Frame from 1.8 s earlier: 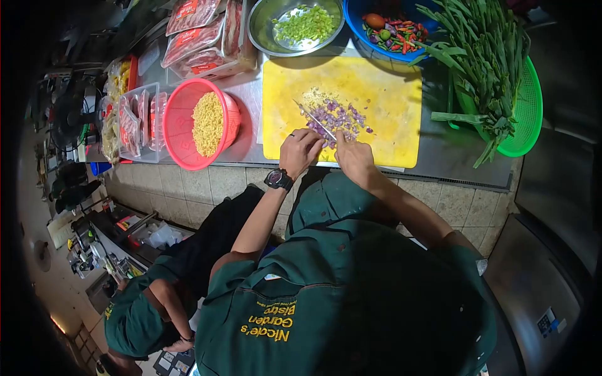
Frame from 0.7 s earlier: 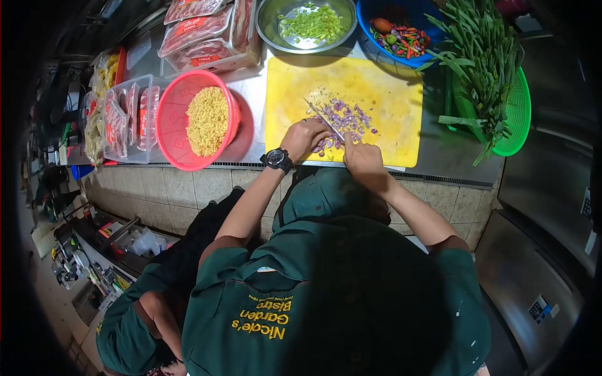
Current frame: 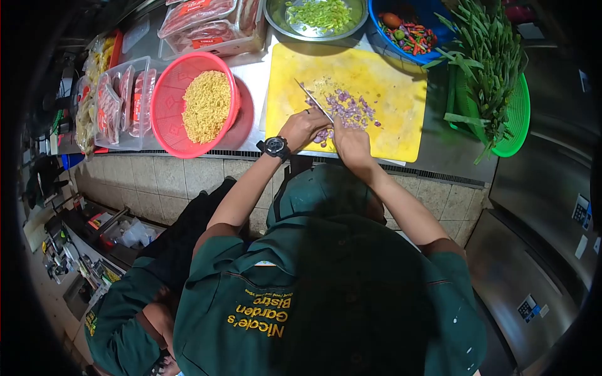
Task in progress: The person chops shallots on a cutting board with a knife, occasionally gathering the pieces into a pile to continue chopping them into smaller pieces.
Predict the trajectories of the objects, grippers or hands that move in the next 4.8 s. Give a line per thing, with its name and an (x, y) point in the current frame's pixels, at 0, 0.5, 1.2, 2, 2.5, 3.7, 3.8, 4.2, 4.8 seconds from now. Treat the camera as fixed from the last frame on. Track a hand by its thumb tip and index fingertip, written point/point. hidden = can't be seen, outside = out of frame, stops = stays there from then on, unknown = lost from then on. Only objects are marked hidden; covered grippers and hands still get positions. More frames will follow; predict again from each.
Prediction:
kitchen knife: (319, 105) (319, 106) (326, 117) (322, 116) (322, 118) (317, 114) (315, 114) (314, 115) (309, 112)
left hand: (322, 129)/(328, 124) (324, 129)/(328, 124) (326, 134)/(324, 128) (319, 137)/(321, 132) (323, 134)/(321, 130) (315, 136)/(320, 131) (314, 135)/(318, 131) (305, 134)/(309, 124) (305, 131)/(303, 123)
right hand: (336, 135)/(338, 118) (342, 136)/(340, 122) (347, 148)/(347, 134) (337, 147)/(339, 132) (340, 150)/(340, 130) (330, 145)/(334, 130) (325, 144)/(329, 129) (327, 145)/(330, 131) (323, 144)/(326, 127)

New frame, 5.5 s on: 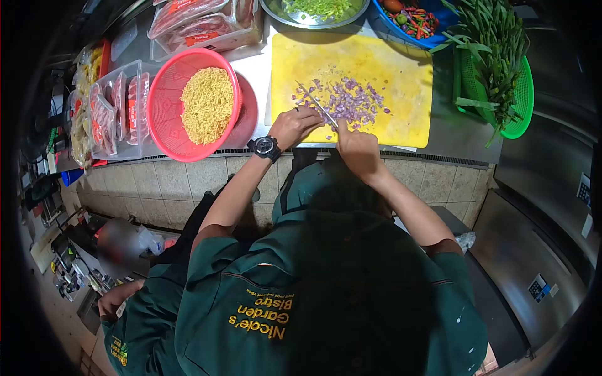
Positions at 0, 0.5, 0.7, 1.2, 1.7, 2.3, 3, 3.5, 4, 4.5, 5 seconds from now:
kitchen knife: (321, 108) (316, 106) (312, 102) (308, 98) (310, 103) (310, 106) (310, 108) (306, 106) (336, 100) (365, 106) (326, 112)
left hand: (319, 125)/(320, 121) (315, 127)/(320, 122) (315, 126)/(319, 122) (317, 125)/(318, 121) (317, 127)/(316, 123) (314, 129)/(314, 125) (315, 129)/(312, 125) (312, 127)/(311, 124) (308, 111)/(308, 104) (314, 99)/(318, 89) (303, 108)/(297, 105)
right hand: (339, 136)/(341, 123) (338, 134)/(337, 120) (335, 131)/(333, 122) (330, 132)/(329, 115) (331, 133)/(330, 119) (330, 137)/(329, 120) (329, 139)/(327, 125) (326, 136)/(327, 122) (342, 133)/(350, 120) (369, 138)/(376, 130) (345, 139)/(348, 129)

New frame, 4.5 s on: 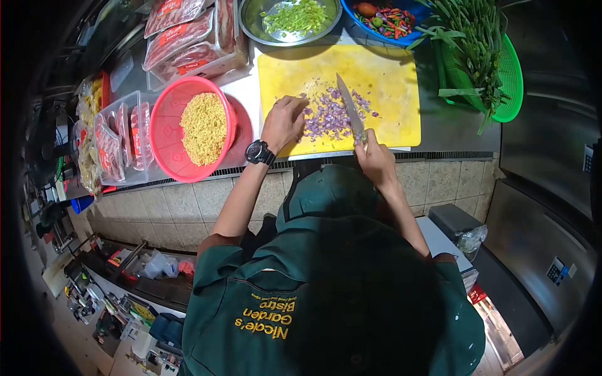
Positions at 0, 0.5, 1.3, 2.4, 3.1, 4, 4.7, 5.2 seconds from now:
kitchen knife: (352, 112) (314, 123) (307, 121) (305, 122) (301, 126) (293, 123) (294, 118) (343, 113)
left hand: (302, 112)/(305, 102) (292, 122)/(287, 120) (294, 117)/(288, 114) (294, 142)/(294, 135) (303, 137)/(299, 135) (305, 139)/(302, 137) (304, 140)/(302, 137) (330, 123)/(329, 119)
right hand: (359, 143)/(366, 134) (335, 146)/(338, 136) (333, 144)/(333, 126) (328, 144)/(329, 132) (324, 148)/(325, 136) (317, 143)/(318, 132) (318, 142)/(319, 131) (355, 142)/(362, 129)

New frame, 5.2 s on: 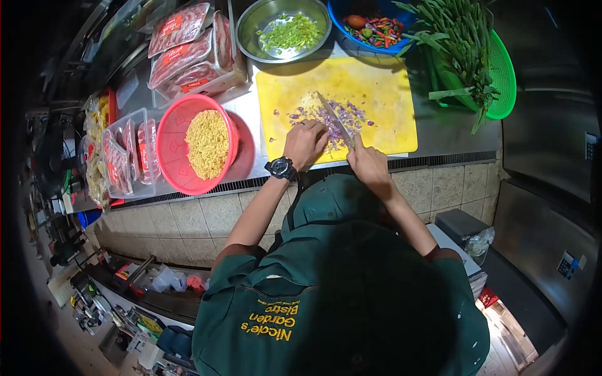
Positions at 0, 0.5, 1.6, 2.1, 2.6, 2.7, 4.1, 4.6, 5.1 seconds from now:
kitchen knife: (339, 124) (332, 123) (321, 117) (366, 109) (357, 111) (374, 109) (307, 156) (334, 129) (317, 134)
chopped purple shallots: (335, 121) (337, 120) (340, 117) (337, 121) (341, 123) (341, 122) (321, 127) (331, 117) (330, 116)
left hand: (327, 134)/(325, 130) (329, 133)/(323, 134) (325, 134)/(323, 125) (321, 132)/(323, 124) (331, 122)/(326, 114) (330, 122)/(325, 115) (259, 150)/(256, 143) (316, 142)/(311, 137) (317, 142)/(312, 140)
right hand: (352, 151)/(358, 138) (347, 150)/(351, 138) (341, 140)/(343, 133) (378, 135)/(385, 130) (367, 138)/(375, 131) (380, 138)/(387, 133) (339, 165)/(335, 150) (354, 147)/(358, 136) (341, 151)/(344, 139)

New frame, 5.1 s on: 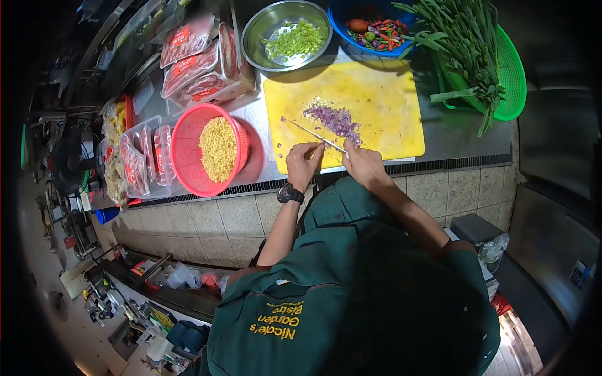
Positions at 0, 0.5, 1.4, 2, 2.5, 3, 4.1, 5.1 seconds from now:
kitchen knife: (322, 139) (318, 137) (315, 138) (311, 137) (312, 139) (344, 128) (323, 134) (362, 130)
chopped purple shallots: (335, 122) (335, 122) (335, 122) (335, 122) (335, 122) (334, 121) (335, 122) (348, 127)
left hand: (322, 147)/(317, 145) (321, 146)/(317, 143) (319, 148)/(316, 145) (318, 148)/(316, 146) (318, 149)/(315, 147) (324, 141)/(319, 137) (328, 145)/(323, 143) (339, 126)/(337, 114)
right hand: (345, 155)/(348, 144) (346, 157)/(344, 147) (340, 155)/(340, 149) (336, 153)/(335, 147) (336, 158)/(332, 141) (360, 154)/(364, 142) (343, 156)/(346, 148) (375, 153)/(381, 145)

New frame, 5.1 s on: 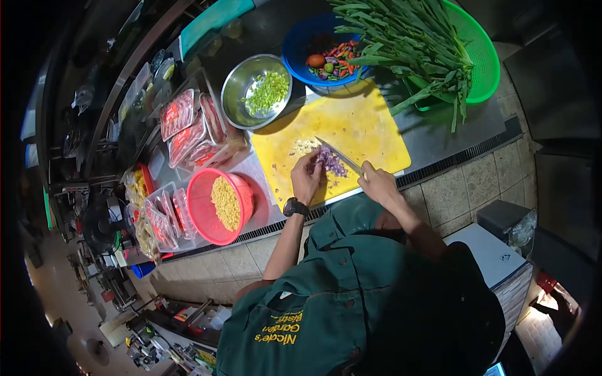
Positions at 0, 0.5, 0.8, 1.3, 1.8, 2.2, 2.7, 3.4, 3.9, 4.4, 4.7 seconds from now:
kitchen knife: (344, 160) (345, 160) (344, 160) (342, 165) (343, 162) (341, 163) (343, 159) (326, 185) (315, 176) (310, 175) (309, 174)
left hand: (321, 162)/(317, 151) (306, 161)/(307, 155) (314, 161)/(309, 156) (313, 163)/(310, 159) (315, 166)/(313, 164) (312, 166)/(310, 161) (327, 160)/(320, 158) (288, 188)/(288, 186) (312, 181)/(308, 178) stops
right hand: (360, 178)/(366, 168) (365, 179)/(368, 168) (365, 179)/(367, 169) (363, 183)/(366, 174) (365, 182)/(368, 174) (362, 184)/(367, 176) (363, 180)/(366, 172) (350, 192)/(349, 182) (337, 186)/(339, 177) (332, 187)/(333, 177) (330, 186)/(332, 177)

